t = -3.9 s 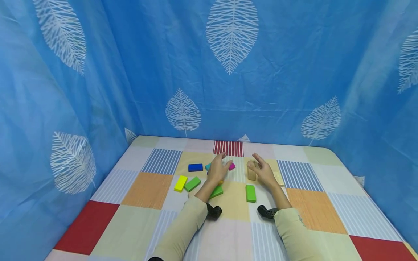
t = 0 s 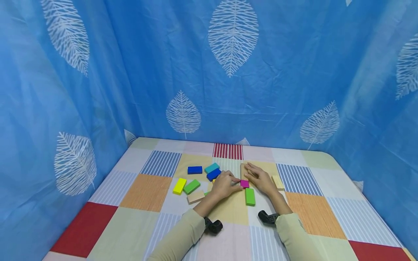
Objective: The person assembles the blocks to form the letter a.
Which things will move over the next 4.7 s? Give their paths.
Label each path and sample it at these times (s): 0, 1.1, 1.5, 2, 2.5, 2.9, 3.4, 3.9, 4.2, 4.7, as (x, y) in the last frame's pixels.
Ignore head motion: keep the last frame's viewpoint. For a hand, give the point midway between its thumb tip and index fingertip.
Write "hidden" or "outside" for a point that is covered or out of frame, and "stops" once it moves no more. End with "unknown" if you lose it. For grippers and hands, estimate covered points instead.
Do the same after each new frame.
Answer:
left hand: (243, 185) (250, 196) (252, 198) (247, 198) (246, 197) (245, 198) (246, 198) (247, 200) stops

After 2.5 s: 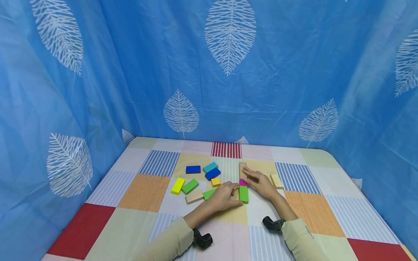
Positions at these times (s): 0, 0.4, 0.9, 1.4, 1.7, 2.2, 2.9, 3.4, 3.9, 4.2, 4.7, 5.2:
right hand: (246, 175) (247, 167) (245, 167) (246, 170) (246, 170) (247, 170) (246, 183) stops

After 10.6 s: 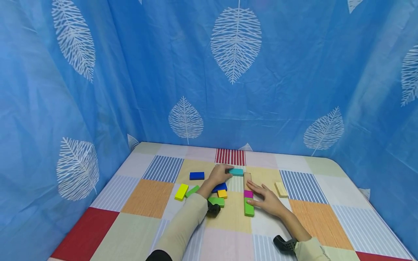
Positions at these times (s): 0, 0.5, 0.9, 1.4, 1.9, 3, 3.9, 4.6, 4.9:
dark blue rectangular block: (197, 175) (197, 175) (197, 175) (197, 175) (197, 175) (211, 166) (220, 171) stops

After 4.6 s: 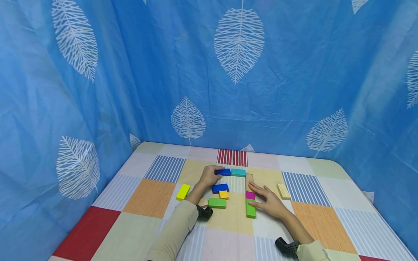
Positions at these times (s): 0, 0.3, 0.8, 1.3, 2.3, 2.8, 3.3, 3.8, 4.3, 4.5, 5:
dark blue rectangular block: (220, 188) (220, 188) (220, 188) (220, 188) (220, 188) (221, 187) (225, 192) (234, 195) (237, 193) stops
small orange-yellow block: (224, 194) (224, 194) (224, 194) (224, 194) (224, 194) (224, 194) (227, 200) (229, 206) stops
left hand: (225, 172) (225, 171) (225, 171) (225, 171) (223, 168) (223, 186) (226, 192) (236, 194) (238, 192) stops

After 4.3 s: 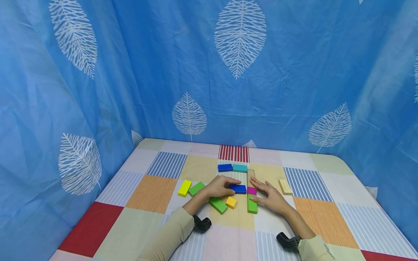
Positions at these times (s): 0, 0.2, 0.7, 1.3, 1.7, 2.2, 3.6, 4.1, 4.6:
left hand: (240, 189) (240, 189) (240, 189) (241, 188) (239, 180) (227, 162) (227, 166) (228, 167) (226, 191)

